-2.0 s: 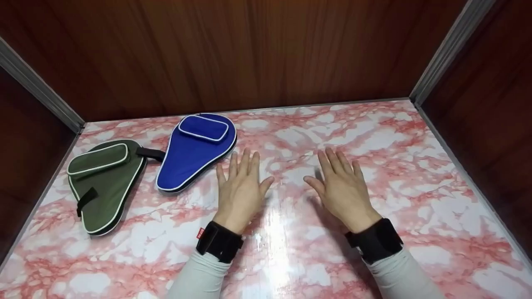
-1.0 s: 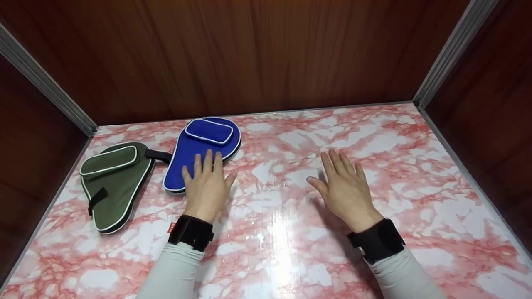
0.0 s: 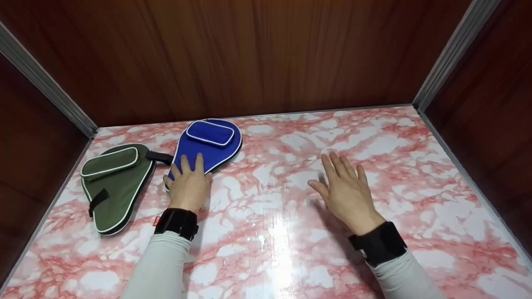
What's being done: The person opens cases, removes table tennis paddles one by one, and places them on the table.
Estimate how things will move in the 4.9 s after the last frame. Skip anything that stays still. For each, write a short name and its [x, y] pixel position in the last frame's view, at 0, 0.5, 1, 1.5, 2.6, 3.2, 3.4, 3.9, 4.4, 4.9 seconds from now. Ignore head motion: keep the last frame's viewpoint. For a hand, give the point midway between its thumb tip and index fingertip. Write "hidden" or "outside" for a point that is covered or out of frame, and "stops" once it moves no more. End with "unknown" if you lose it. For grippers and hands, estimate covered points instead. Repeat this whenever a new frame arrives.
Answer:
blue paddle case with white trim: [203, 154] [209, 154] [240, 156] [279, 165] [315, 195] [316, 195] [316, 196] [317, 196] [324, 196] [326, 197]
left hand: [209, 160] [215, 163] [240, 169] [271, 179] [298, 200] [267, 172] [269, 174] [271, 180] [280, 168] [296, 173]

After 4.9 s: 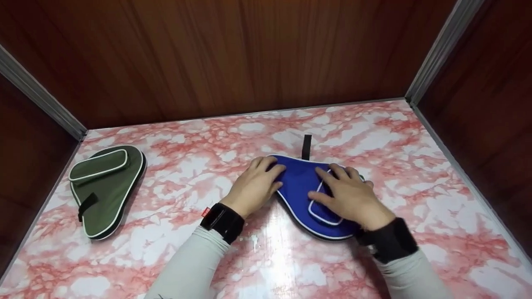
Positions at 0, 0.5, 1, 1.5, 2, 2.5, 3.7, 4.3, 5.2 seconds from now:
blue paddle case with white trim: [318, 194] [312, 199] [300, 195] [287, 180] [286, 177] [284, 176] [282, 172] stops
left hand: [288, 171] [286, 162] [296, 174] [295, 187] [293, 183] stops
right hand: [317, 177] [325, 199] [314, 195] [309, 183] [327, 195] [333, 195] [332, 198] [326, 206] [317, 208]

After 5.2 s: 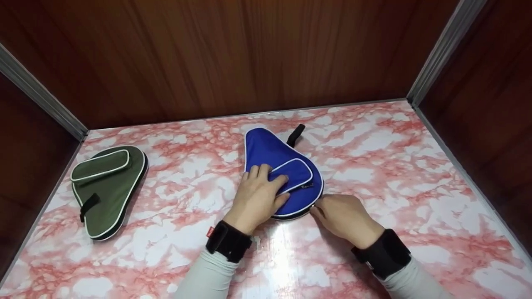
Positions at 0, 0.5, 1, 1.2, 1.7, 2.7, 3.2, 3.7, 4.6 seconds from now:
blue paddle case with white trim: [281, 174] [279, 192] [278, 192] [279, 193] [279, 192] [277, 186] [282, 188] stops
left hand: [292, 183] [302, 209] unknown
right hand: [320, 209] [341, 195] [340, 195] [341, 198] [342, 208] [336, 212] [343, 198] [343, 192] [335, 206]

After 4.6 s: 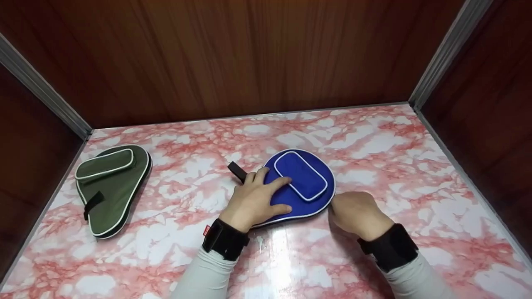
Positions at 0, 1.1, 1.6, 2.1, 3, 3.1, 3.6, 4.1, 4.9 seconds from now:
blue paddle case with white trim: [288, 189] [298, 185] [301, 188] [299, 188] [296, 186] [296, 185] [295, 185] [292, 183] [288, 177]
left hand: [295, 190] [305, 203] [309, 209] [310, 206] [311, 200] [310, 199] [314, 205] [316, 202] [311, 194]
right hand: [337, 207] [345, 198] [346, 197] [342, 199] [329, 204] [329, 204] [337, 200] [333, 202] [330, 210]

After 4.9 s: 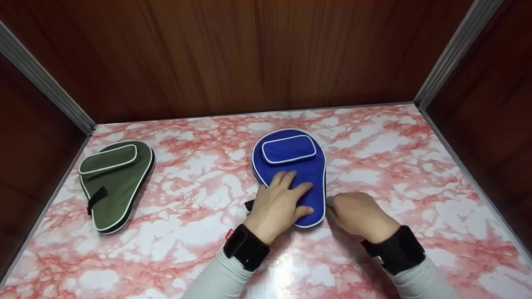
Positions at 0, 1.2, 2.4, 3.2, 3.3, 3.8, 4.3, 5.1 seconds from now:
blue paddle case with white trim: [292, 175] [284, 173] [282, 176] [281, 177] [282, 177] [281, 178] [281, 178] [291, 188]
right hand: [334, 209] [341, 203] [341, 218] [322, 232] [320, 233] [304, 232] [301, 230] [337, 191]

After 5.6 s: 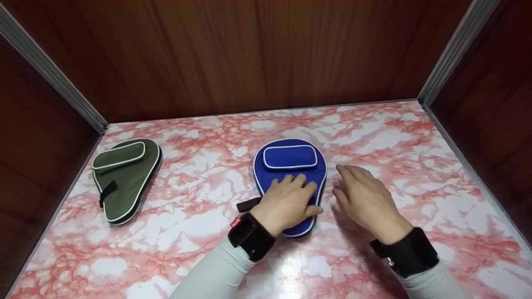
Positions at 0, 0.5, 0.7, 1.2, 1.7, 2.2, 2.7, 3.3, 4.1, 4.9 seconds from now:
blue paddle case with white trim: [290, 184] [285, 186] [286, 186] [285, 185] [284, 182] [276, 185] [270, 185] [265, 186] stops
left hand: [321, 195] [312, 188] [308, 182] [310, 186] [301, 182] [277, 182] [254, 186] [241, 189] stops
right hand: [340, 174] [338, 175] [340, 173] [342, 173] [338, 175] [334, 181] [318, 194] [294, 213] [299, 215] [309, 205]

